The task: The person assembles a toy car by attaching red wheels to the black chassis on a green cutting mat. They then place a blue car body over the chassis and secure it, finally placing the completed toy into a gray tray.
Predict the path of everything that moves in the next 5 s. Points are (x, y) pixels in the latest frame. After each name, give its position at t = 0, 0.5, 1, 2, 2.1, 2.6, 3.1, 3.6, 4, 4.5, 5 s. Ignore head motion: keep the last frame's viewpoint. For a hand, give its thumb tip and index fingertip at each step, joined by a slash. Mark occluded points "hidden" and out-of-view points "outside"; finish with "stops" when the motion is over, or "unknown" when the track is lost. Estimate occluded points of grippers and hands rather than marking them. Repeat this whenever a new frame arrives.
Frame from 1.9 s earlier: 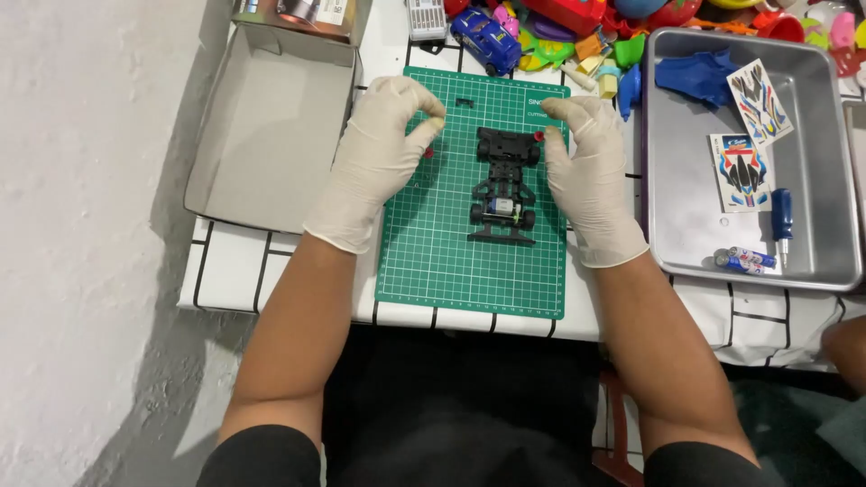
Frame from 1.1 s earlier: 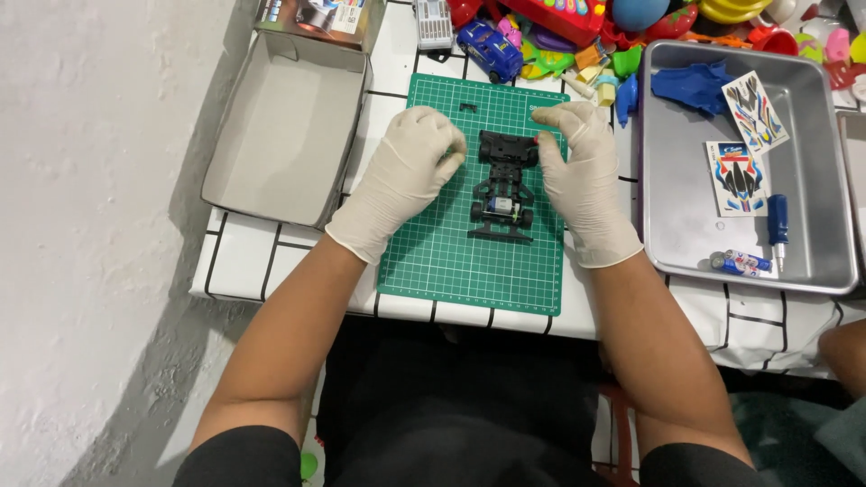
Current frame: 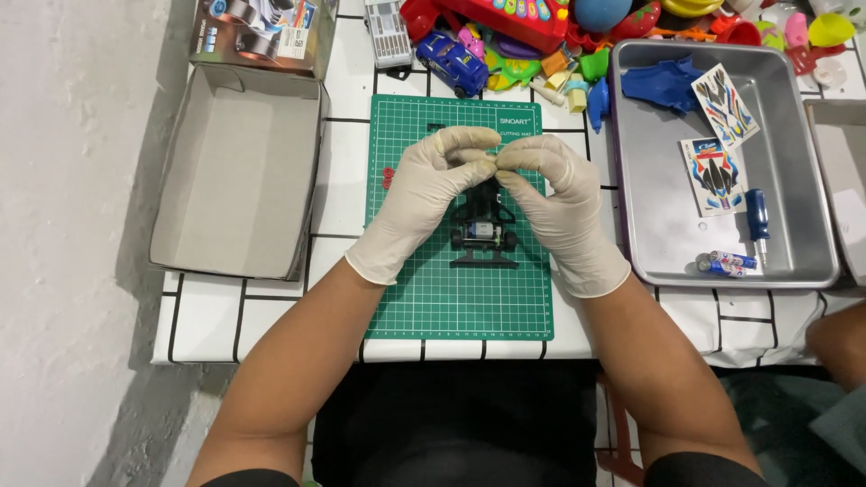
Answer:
black toy car chassis: (483, 214) (483, 214) (483, 214) (483, 214) (483, 214) (486, 209) (486, 196) (493, 193) stops
tiny metal screw: (495, 160) (492, 162) (496, 164) (493, 178) (496, 174) (526, 148) (525, 146) (528, 140) (528, 141) hidden hidden
left hand: (501, 165)/(496, 138) (501, 166)/(497, 140) (501, 167)/(496, 134) (495, 180)/(493, 140) (494, 172)/(490, 132) (482, 201)/(480, 129) (486, 197)/(491, 125) (490, 199)/(498, 130) (491, 201)/(503, 131) stops
right hand: (493, 167)/(499, 158) (492, 168)/(494, 161) (494, 166)/(494, 160) (489, 185)/(492, 176) (490, 180)/(497, 170) (521, 151)/(527, 141) (525, 146)/(529, 145) (527, 140)/(532, 143) stops

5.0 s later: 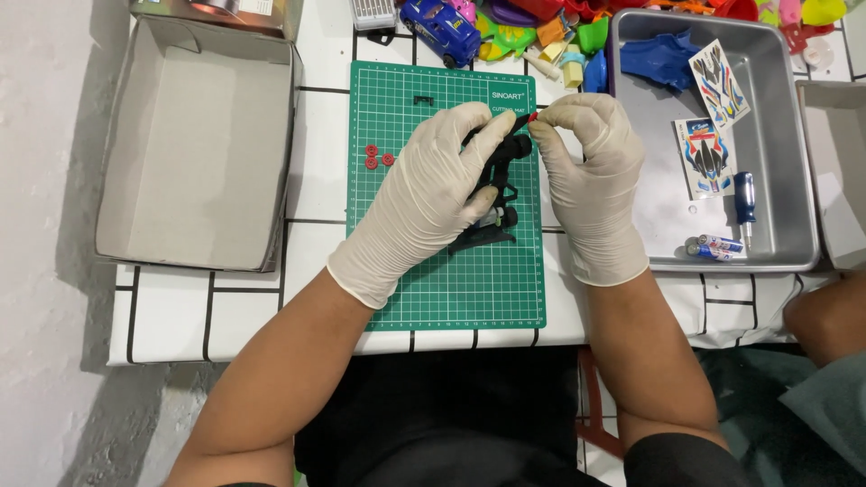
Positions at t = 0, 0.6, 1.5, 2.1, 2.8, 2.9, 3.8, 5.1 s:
black toy car chassis: (497, 177) (496, 178) (497, 180) (497, 181) (479, 196) (478, 198) (478, 198) (475, 188)
small red wheel: (388, 160) (388, 160) (388, 160) (388, 160) hidden hidden hidden (459, 121)
left hand: (487, 189)/(512, 110) (490, 186)/(512, 105) (489, 188)/(513, 108) (491, 189)/(510, 110) (482, 179)/(473, 109) (462, 138)/(456, 91) (454, 140)/(461, 131) (453, 167)/(447, 123)
right hand: (534, 115)/(543, 120) (537, 120)/(541, 120) (540, 119)/(544, 123) (541, 119)/(541, 129) (571, 120)/(563, 101) (570, 119)/(562, 102) (492, 153)/(496, 134) (457, 130)/(457, 107)

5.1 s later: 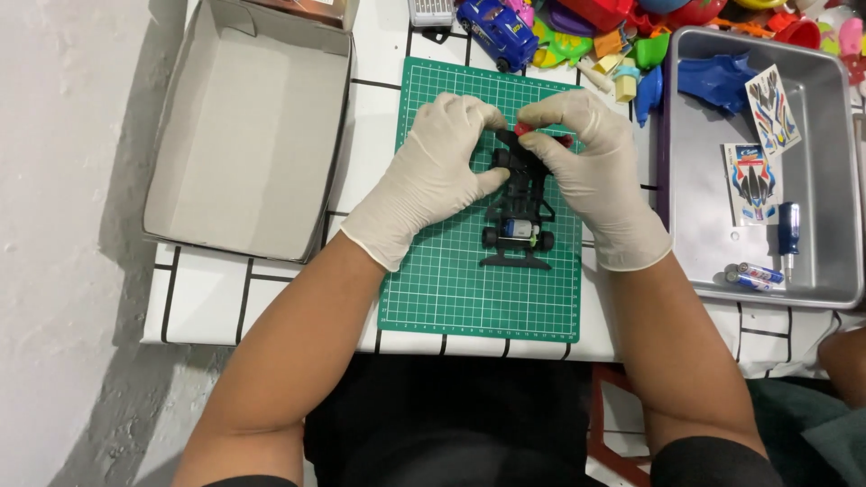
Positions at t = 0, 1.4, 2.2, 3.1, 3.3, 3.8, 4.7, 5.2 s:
small red wheel: (521, 129) (520, 134) (513, 126) (485, 134) stops
left hand: (502, 173)/(501, 128) (522, 179)/(527, 117) (512, 173)/(516, 104) (489, 168)/(496, 102) (466, 116)/(473, 79) (432, 68)/(422, 38) (524, 126)/(518, 119) (512, 123)/(510, 125)
right hand: (515, 137)/(518, 114) (522, 132)/(522, 122) (558, 134)/(539, 99) (553, 127)/(546, 109) (536, 135)/(530, 119) (438, 196)/(429, 180) (535, 120)/(530, 115) (527, 129)/(523, 121)

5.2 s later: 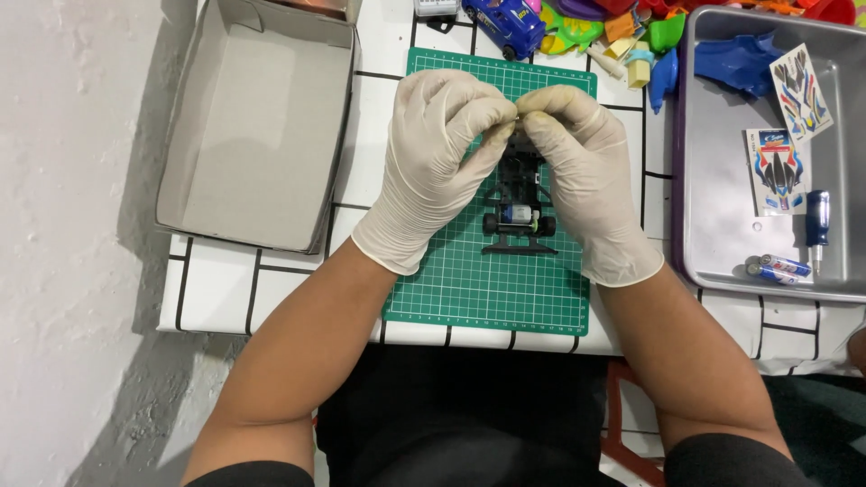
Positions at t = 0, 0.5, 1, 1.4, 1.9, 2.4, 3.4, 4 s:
small red wheel: (489, 125) (489, 125) (489, 125) (486, 124) (499, 119) (518, 118) (524, 124) (527, 125)
tiny metal screw: (518, 118) (517, 126) (549, 97) (530, 110) (513, 124) (528, 120) hidden hidden
left hand: (509, 111)/(506, 112) (513, 116)/(513, 115) (503, 163)/(482, 82) (497, 168)/(478, 126) (504, 161)/(500, 124) (519, 166)/(524, 108) (531, 169)/(533, 109) (535, 170)/(534, 110)
right hand: (527, 118)/(524, 110) (519, 130)/(523, 118) (549, 98)/(555, 96) (532, 115)/(536, 112) (520, 127)/(524, 130) (537, 112)/(540, 119) stops

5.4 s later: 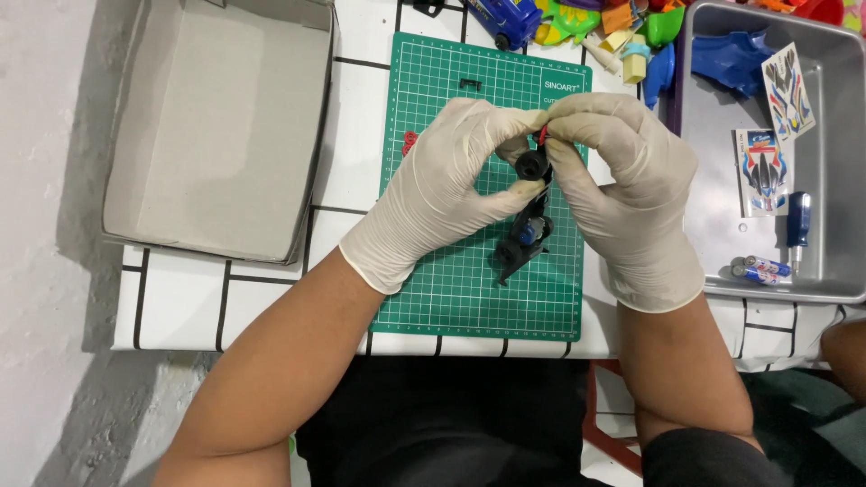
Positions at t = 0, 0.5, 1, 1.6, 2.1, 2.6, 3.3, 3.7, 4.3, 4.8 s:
black toy car chassis: (532, 211) (537, 208) (523, 195) (530, 210) (530, 210) (530, 210) (517, 198) (515, 196) (514, 191) (517, 189)
small red wheel: (543, 135) (540, 128) (485, 121) stops
small red wheel: (410, 137) (410, 137) hidden hidden (511, 132) (534, 198) (557, 264) (553, 261) (552, 253) (552, 253)
left hand: (542, 175)/(551, 118) (536, 173)/(545, 110) (497, 165)/(477, 114) (407, 141)/(408, 140) (510, 133)/(509, 115) (565, 229)/(573, 196) (536, 272)/(544, 229) (529, 270)/(549, 224) (528, 262)/(549, 217) (537, 255)/(558, 203)
right hand: (553, 123)/(558, 130) (553, 120)/(554, 125) (581, 116)/(581, 88) (543, 134)/(540, 124) (528, 166)/(540, 137) (549, 220)/(555, 206) (554, 275)/(557, 257) (559, 268)/(554, 255) (554, 295)/(572, 296) (570, 284)/(583, 262)

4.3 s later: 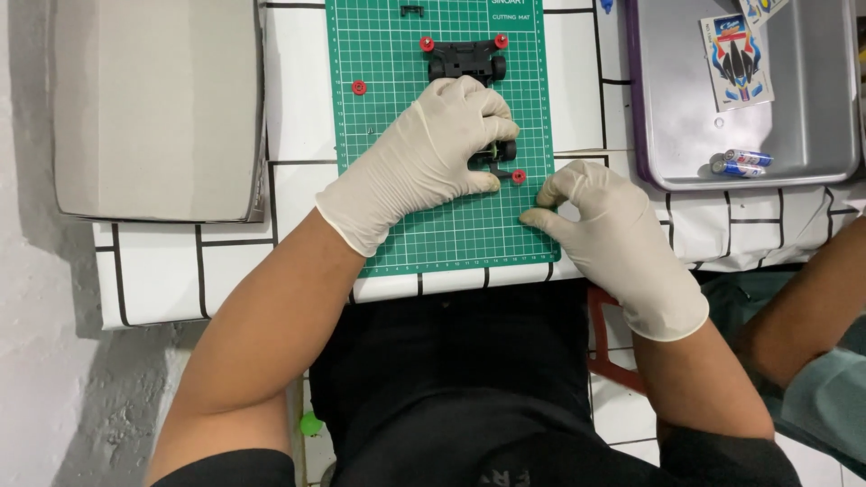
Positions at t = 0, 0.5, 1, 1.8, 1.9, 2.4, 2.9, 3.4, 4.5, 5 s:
tiny metal screw: (371, 130) hidden hidden hidden (419, 145) (532, 270) (543, 294) (558, 303) (551, 222) (517, 172)
left hand: (498, 189)/(512, 138) (503, 177)/(514, 116) (373, 141)/(372, 128) (380, 121)/(376, 120) (417, 147)/(422, 136) (530, 268)/(521, 235) (549, 295)/(544, 251) (563, 309)/(551, 257) (489, 199)/(469, 127) (505, 181)/(488, 120)
right hand: (527, 217)/(544, 214) (540, 201)/(548, 174) (554, 198)/(552, 188) (563, 199)/(561, 192) (564, 206)/(564, 197) (532, 285)/(546, 271) (536, 301)/(550, 285) (543, 295)/(562, 291) (542, 223)/(556, 214) (525, 177)/(522, 173)

